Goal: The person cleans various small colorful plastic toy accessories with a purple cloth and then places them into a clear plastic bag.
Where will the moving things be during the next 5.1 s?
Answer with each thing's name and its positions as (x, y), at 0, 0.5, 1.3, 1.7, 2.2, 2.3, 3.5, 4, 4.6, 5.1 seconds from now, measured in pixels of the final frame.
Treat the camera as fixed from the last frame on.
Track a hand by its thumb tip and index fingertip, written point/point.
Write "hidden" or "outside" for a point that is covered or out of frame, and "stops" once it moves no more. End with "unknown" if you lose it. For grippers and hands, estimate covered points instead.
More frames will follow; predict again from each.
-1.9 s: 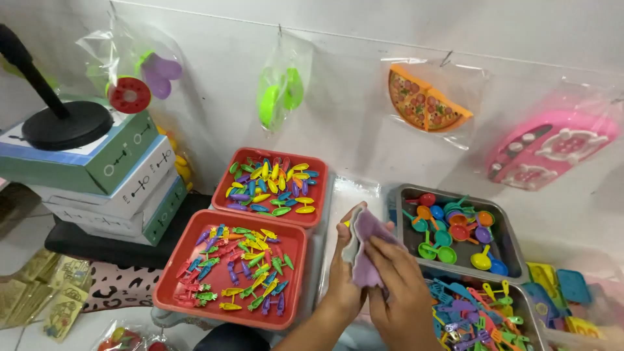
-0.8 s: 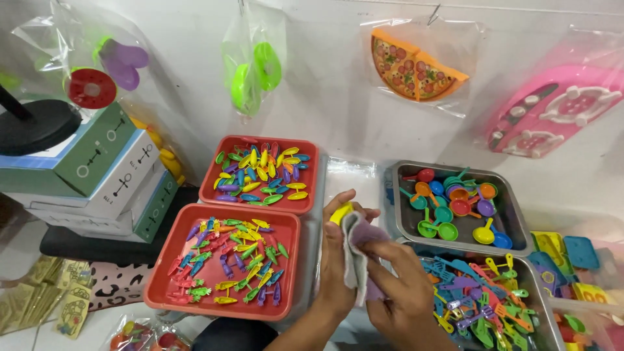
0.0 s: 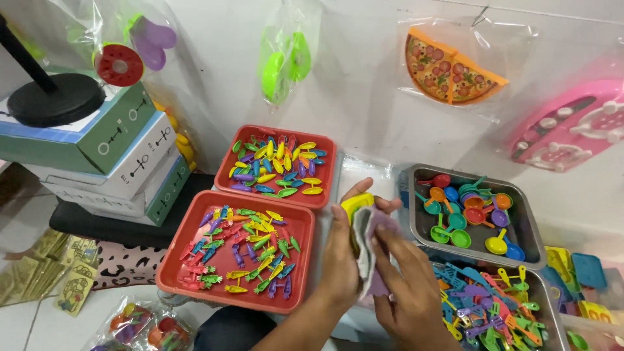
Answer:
purple cloth: (372, 248) (392, 235) (403, 238) (413, 248) (466, 255) (451, 247) (410, 254) (397, 263) (377, 277) (389, 273)
yellow toy stove: (357, 211) (369, 221) (378, 248) (387, 261) (372, 235) (381, 239) (388, 225) (387, 227) (366, 224) (369, 226)
left hand: (329, 206)/(367, 182) (358, 226)/(387, 192) (393, 240)/(393, 258) (401, 252)/(408, 212) (355, 203)/(390, 198) (361, 207)/(396, 203) (395, 228)/(419, 222) (386, 238)/(398, 201) (340, 213)/(374, 183) (335, 202)/(382, 184)
right hand: (376, 289)/(367, 246) (384, 282)/(379, 232) (388, 267)/(394, 222) (406, 265)/(416, 245) (451, 269)/(464, 256) (448, 262)/(465, 244) (402, 277)/(409, 238) (393, 277)/(404, 239) (382, 303)/(375, 278) (381, 288)/(386, 262)

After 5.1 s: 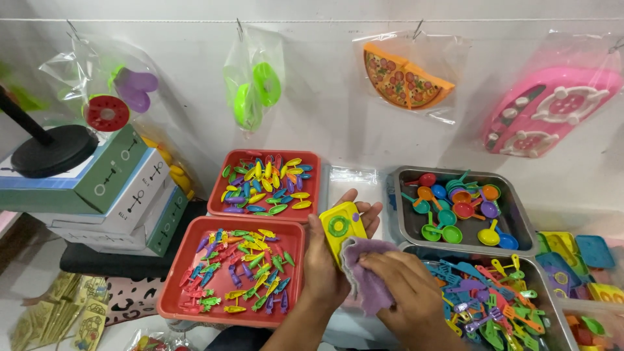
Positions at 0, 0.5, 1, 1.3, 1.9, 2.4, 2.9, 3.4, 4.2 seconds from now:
purple cloth: (368, 273) (362, 276) (358, 262) (359, 262) (358, 253) (383, 254) (376, 256) (372, 254) (364, 257)
yellow toy stove: (343, 230) (355, 227) (348, 222) (356, 219) (337, 221) (345, 241) (351, 235) (349, 227) (342, 230)
left hand: (308, 212)/(352, 190) (335, 221)/(371, 201) (318, 220)/(362, 197) (330, 220)/(367, 203) (334, 218)/(350, 191) (330, 236)/(355, 199) (343, 242)/(368, 203) (341, 230)/(367, 197) (328, 231)/(350, 194)
right hand: (363, 289)/(362, 263) (357, 294)/(354, 261) (359, 285)/(352, 242) (363, 283)/(355, 239) (357, 292)/(362, 236) (383, 259)/(376, 247) (375, 275)/(373, 232) (367, 272)/(369, 225) (378, 273)/(363, 249)

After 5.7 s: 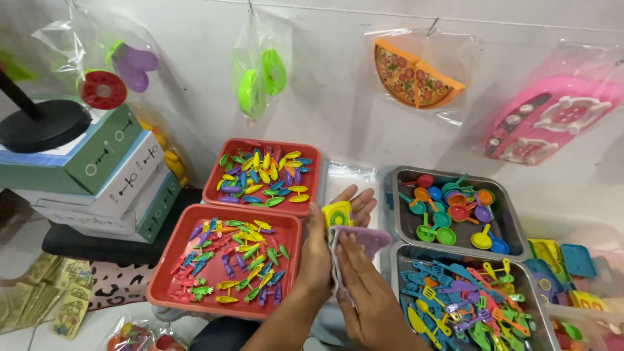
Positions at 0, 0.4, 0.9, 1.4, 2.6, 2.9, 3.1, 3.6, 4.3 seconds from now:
purple cloth: (357, 250) (362, 247) (378, 244) (377, 245) (408, 241) (387, 253) (408, 267) (409, 258) (421, 242)
yellow toy stove: (337, 217) (341, 216) hidden hidden (401, 256) (370, 224) (395, 247) (399, 252) (346, 235)
left hand: (311, 206)/(356, 188) (314, 209)/(364, 197) (343, 227)/(383, 216) (335, 229)/(379, 205) (413, 270)/(382, 213) (372, 234)/(348, 190) (402, 261)/(379, 206) (411, 269)/(393, 215) (321, 210)/(350, 189)
right hand: (343, 290)/(340, 247) (343, 284)/(341, 242) (361, 275)/(360, 225) (351, 282)/(346, 236) (468, 292)/(413, 297) (438, 285)/(378, 288) (427, 268)/(377, 235) (427, 258)/(394, 225) (442, 235)/(429, 227)

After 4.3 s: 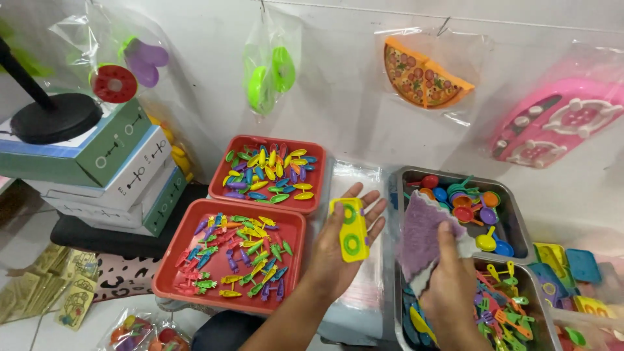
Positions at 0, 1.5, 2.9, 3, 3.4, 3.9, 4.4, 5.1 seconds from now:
purple cloth: (425, 238) (425, 231) (403, 244) (391, 244) (393, 241) (392, 237) (402, 242) (377, 251)
yellow toy stove: (350, 229) (356, 223) (372, 232) (380, 216) (377, 227) (371, 230) (378, 236) (361, 223)
left hand: (325, 203)/(355, 183) (335, 201)/(359, 183) (352, 215)/(367, 187) (365, 224)/(385, 195) (367, 224)/(387, 198) (361, 217)/(380, 199) (368, 221)/(390, 212) (340, 210)/(357, 219)
right hand: (447, 231)/(434, 223) (433, 237)/(435, 223) (404, 250)/(403, 221) (386, 252)/(388, 226) (391, 254)/(380, 222) (385, 261)/(377, 226) (395, 262)/(383, 230) (378, 267)/(367, 239)

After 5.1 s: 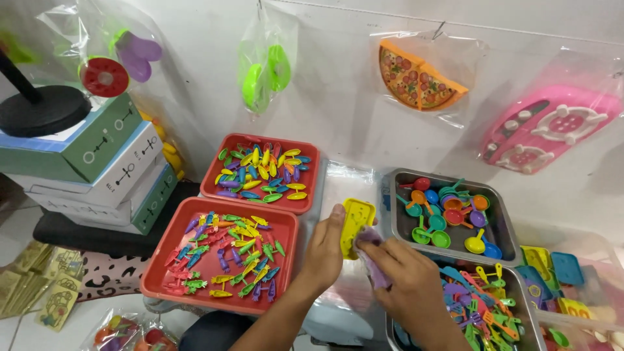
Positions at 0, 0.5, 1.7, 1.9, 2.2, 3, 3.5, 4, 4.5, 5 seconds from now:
purple cloth: (372, 255) (370, 259) (350, 264) (328, 258) (343, 258) (353, 257) (368, 266) (365, 261) (376, 266) (372, 255)
yellow toy stove: (356, 227) (369, 222) (324, 216) (297, 212) (318, 212) (331, 209) (359, 219) stops
left hand: (336, 214)/(352, 223) (347, 218)/(369, 242) (297, 207)/(334, 209) (270, 204)/(308, 203) (294, 200)/(330, 203) (301, 201)/(343, 197) (334, 209)/(369, 210) (326, 208)/(368, 207) (326, 213)/(364, 200) (329, 210)/(365, 202)
right hand: (373, 272)/(362, 243) (370, 277)/(360, 242) (373, 286)/(370, 237) (430, 276)/(428, 271) (401, 257)/(399, 255) (351, 297)/(366, 255) (368, 283)/(357, 251) (365, 272)/(354, 240) (391, 254)/(386, 242) (375, 271)/(365, 233)

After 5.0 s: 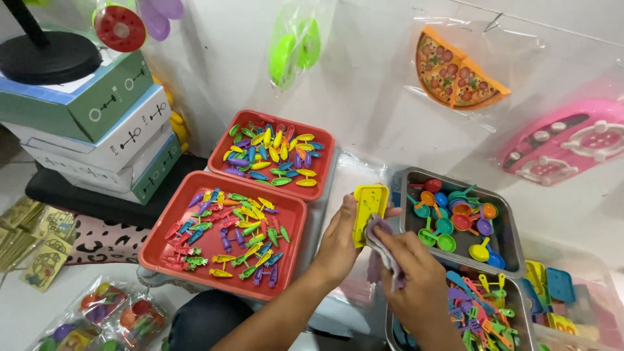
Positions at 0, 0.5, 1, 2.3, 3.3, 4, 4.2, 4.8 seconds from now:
purple cloth: (383, 252) (384, 264) (434, 229) (396, 246) (403, 241) (304, 211) (286, 209) (372, 229)
yellow toy stove: (370, 214) (367, 212) (370, 234) hidden (451, 264) (451, 264) (451, 264) hidden
left hand: (347, 199)/(382, 196) (341, 197)/(380, 191) (378, 250)/(373, 209) (395, 241)/(394, 227) (407, 243)/(396, 240) (324, 153)/(328, 151) (319, 163)/(327, 163) (351, 191)/(385, 185)
right hand: (383, 268)/(379, 229) (390, 252)/(376, 237) (457, 227)/(459, 211) (417, 245)/(413, 213) (560, 295)/(536, 265) outside (494, 345)/(511, 335) (537, 288)/(560, 279)

